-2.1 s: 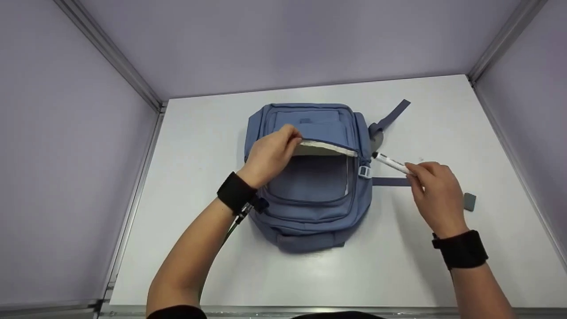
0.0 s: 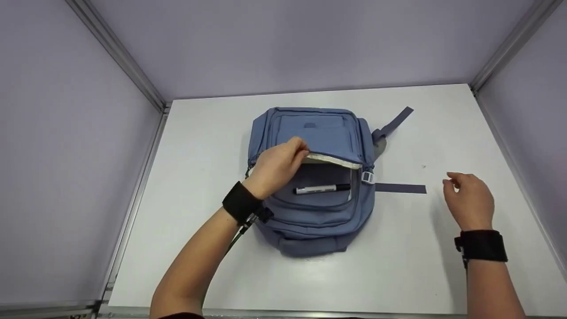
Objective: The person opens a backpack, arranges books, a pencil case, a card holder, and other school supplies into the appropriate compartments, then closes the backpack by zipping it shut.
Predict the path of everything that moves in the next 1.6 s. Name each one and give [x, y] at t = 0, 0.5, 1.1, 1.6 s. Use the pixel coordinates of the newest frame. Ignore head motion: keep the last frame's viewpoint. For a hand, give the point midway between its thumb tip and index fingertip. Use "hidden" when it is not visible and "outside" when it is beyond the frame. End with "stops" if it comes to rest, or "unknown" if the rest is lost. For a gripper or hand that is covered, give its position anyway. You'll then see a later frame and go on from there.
small gray-green eraser: hidden [471, 207] [471, 207] [463, 198]
right hand: [446, 177] [472, 213] [472, 210] [464, 200]

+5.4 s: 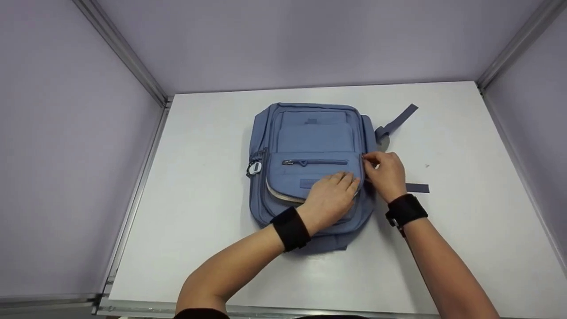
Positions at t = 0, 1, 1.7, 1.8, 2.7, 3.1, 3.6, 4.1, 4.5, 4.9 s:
left hand: [355, 188] [350, 188] [349, 189] [350, 188] [321, 190] [321, 191] [322, 191] [321, 193] [295, 195] [293, 194]
right hand: [364, 157] [366, 171] [364, 194] [363, 197] [362, 198] [356, 205] [334, 210] [332, 211] [330, 212] [320, 212]

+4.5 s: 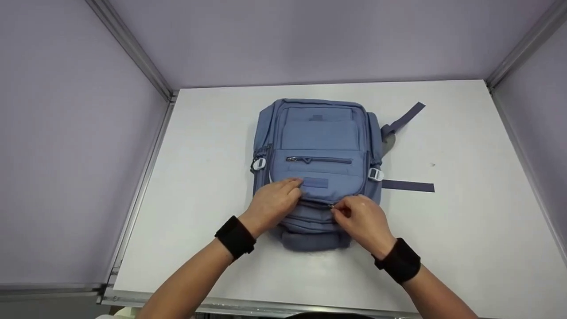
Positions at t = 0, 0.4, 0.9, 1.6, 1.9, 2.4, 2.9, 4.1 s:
left hand: [299, 192] [296, 191] [298, 194] [302, 196] [296, 201] [293, 202] [277, 196] [275, 193]
right hand: [334, 209] [324, 209] [308, 207] [311, 199] [311, 198] [312, 198] [311, 197] [293, 193]

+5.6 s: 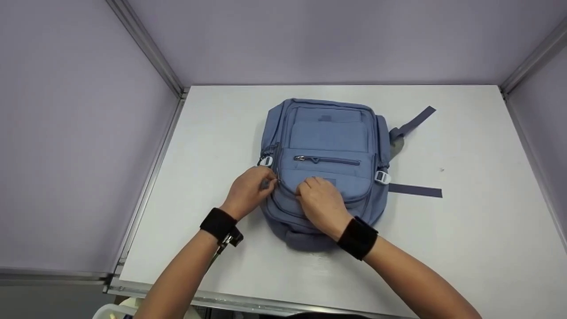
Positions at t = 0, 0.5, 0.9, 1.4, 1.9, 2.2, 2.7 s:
left hand: [275, 179] [272, 171] [272, 160] [273, 152] [275, 146] [276, 147] [266, 148]

